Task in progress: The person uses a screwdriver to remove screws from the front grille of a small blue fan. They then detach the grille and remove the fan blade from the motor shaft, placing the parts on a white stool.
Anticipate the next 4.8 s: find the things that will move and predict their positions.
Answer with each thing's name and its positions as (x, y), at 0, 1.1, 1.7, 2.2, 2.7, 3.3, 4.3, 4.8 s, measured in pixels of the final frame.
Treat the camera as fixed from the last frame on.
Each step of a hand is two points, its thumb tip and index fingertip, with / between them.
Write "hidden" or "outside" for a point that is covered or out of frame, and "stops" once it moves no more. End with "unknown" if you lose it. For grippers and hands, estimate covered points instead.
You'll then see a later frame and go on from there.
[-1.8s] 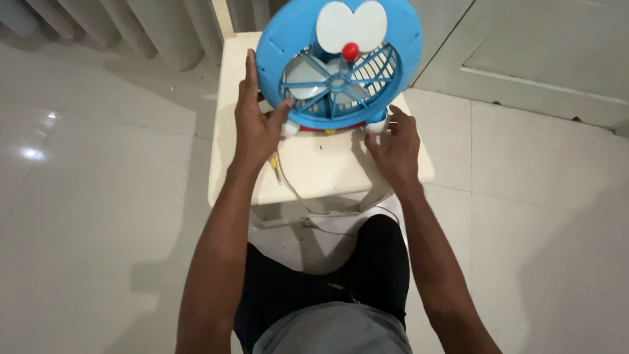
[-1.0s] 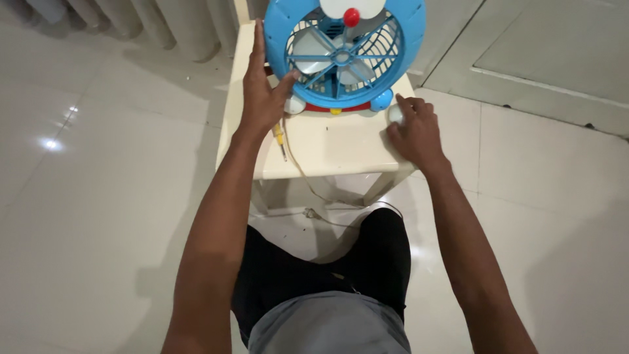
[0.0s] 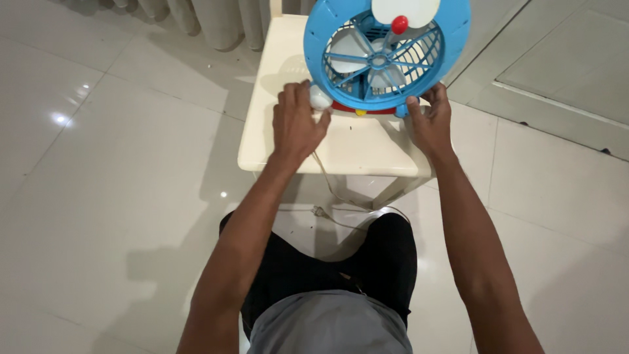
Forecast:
small blue cartoon fan: (385, 45) (389, 42) (387, 42) (383, 41) (383, 37) (381, 36) (380, 30) (380, 26)
white round plastic cap: (319, 97) (338, 139) stops
yellow and red screwdriver: (311, 125) (311, 125) (307, 125) (304, 125) (296, 122) (311, 117) (319, 97) (321, 86)
left hand: (326, 113)/(307, 82) (346, 151)/(329, 126) (311, 118)/(317, 105) (288, 119)/(297, 111) (292, 138)/(284, 131) (309, 137)/(298, 134) (314, 111)/(304, 118) (317, 107)/(308, 104)

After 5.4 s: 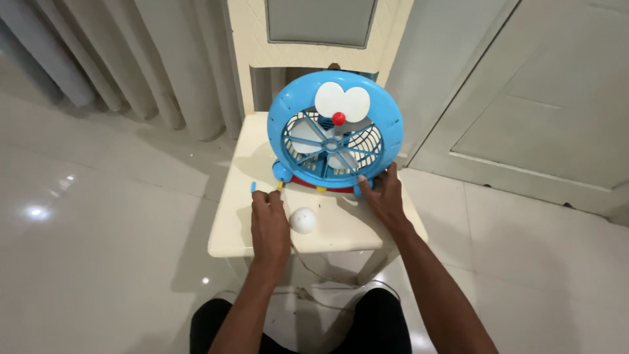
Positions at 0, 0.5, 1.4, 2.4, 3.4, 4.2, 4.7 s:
small blue cartoon fan: (334, 132) (334, 132) (336, 132) (340, 132) (352, 115) (342, 118) (342, 118)
yellow and red screwdriver: (279, 188) (277, 189) (279, 189) (280, 188) (246, 233) (340, 223) (362, 215)
left hand: (279, 204)/(275, 193) (281, 195)/(275, 195) (280, 208)/(278, 195) (281, 203)/(277, 192) (250, 243)/(238, 236) (343, 236)/(339, 230) (364, 234)/(361, 221)
right hand: (359, 176)/(374, 160) (359, 177)/(374, 161) (361, 178)/(375, 161) (363, 178)/(380, 160) (389, 145)/(395, 143) (369, 160)/(384, 156) (367, 158)/(383, 156)

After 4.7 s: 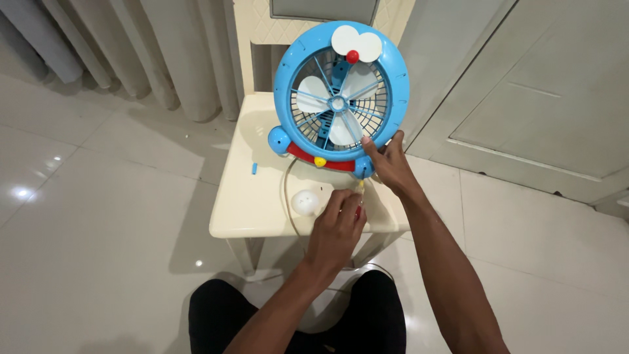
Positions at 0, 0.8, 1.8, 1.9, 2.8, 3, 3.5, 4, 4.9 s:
small blue cartoon fan: (340, 95) (343, 103) (346, 111) (340, 110) (321, 96) (316, 96) (324, 104) stops
white round plastic cap: (306, 203) (306, 203) (306, 203) (306, 203) (322, 198) (326, 197) hidden hidden (367, 187)
yellow and red screwdriver: (360, 192) (251, 181) (249, 132) (252, 118) (303, 136) (309, 142) (349, 160) (277, 144) (292, 172)
left hand: (361, 211)/(359, 198) (257, 190)/(246, 191) (253, 146)/(241, 127) (267, 128)/(251, 114) (317, 138)/(291, 128) (321, 142)/(295, 133) (354, 162)/(328, 152) (288, 147)/(275, 132) (290, 192)/(283, 165)
right hand: (365, 137)/(380, 136) (368, 146)/(382, 139) (369, 149)/(384, 125) (376, 141)/(402, 114) (325, 194)/(334, 166) (319, 210)/(329, 184) (350, 195)/(364, 158) (338, 159)/(362, 130) (375, 107)/(380, 96)

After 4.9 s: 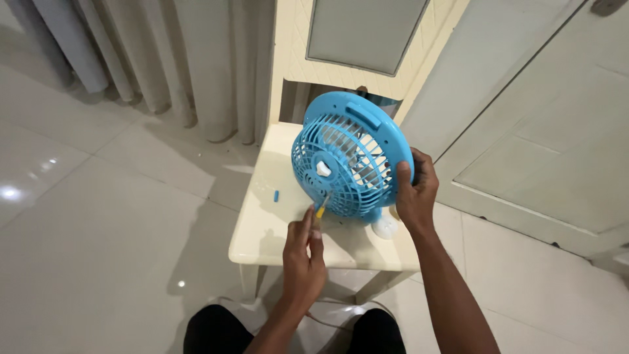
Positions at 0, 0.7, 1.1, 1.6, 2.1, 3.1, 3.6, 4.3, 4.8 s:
yellow and red screwdriver: (319, 213) (314, 201) (368, 167) (398, 128) (353, 148) (274, 183) (396, 132) (397, 128) hidden
left hand: (316, 232)/(311, 206) (315, 218)/(308, 197) (363, 187)/(361, 166) (385, 149)/(392, 136) (389, 144)/(394, 132) (274, 194)/(267, 184) (387, 151)/(388, 140) (385, 150)/(394, 132) (392, 148)/(395, 138)
right hand: (402, 161)/(405, 149) (413, 149)/(404, 141) (409, 131)/(395, 133) (409, 130)/(394, 131) stops

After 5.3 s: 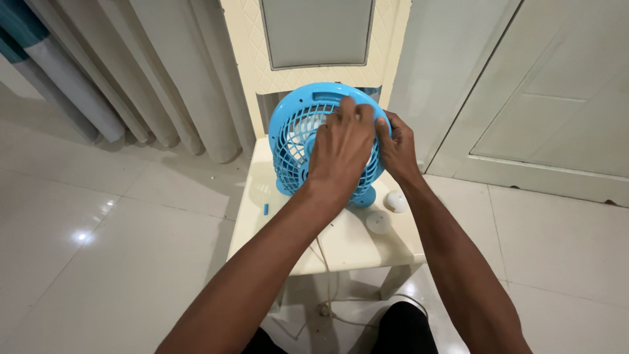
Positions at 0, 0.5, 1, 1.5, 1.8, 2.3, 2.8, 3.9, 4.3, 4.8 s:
left hand: (356, 132)/(354, 120) (362, 126)/(357, 117) (372, 123)/(354, 122) (352, 130)/(346, 122) (361, 131)/(353, 119) (355, 135)/(349, 116) (350, 143)/(351, 123) (361, 131)/(343, 127) (361, 132)/(345, 128) (356, 143)/(344, 126)

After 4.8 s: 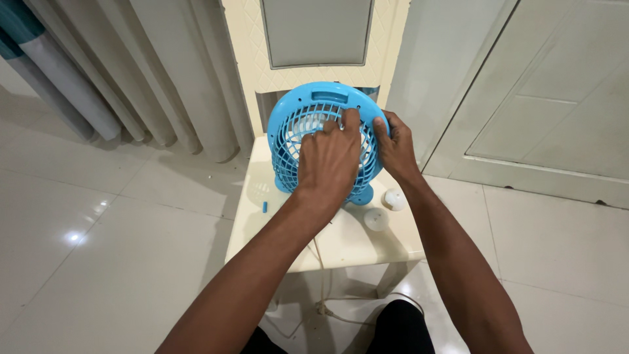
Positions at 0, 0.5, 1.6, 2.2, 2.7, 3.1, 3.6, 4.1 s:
yellow and red screwdriver: hidden hidden hidden hidden (353, 120) (350, 124) (345, 135) (347, 138)
left hand: (355, 141)/(344, 125) (347, 141)/(346, 122) (345, 143)/(344, 127) (352, 138)/(343, 126) (347, 139)/(341, 128) (352, 138)/(338, 139) (347, 151)/(333, 151) (347, 155)/(332, 156)
right hand: (376, 119)/(371, 115) (377, 118)/(371, 114) (376, 118)/(371, 115) (376, 119)/(370, 115) (377, 119)/(371, 115) (376, 119)/(371, 115) (377, 122)/(371, 112) (367, 128)/(374, 100)

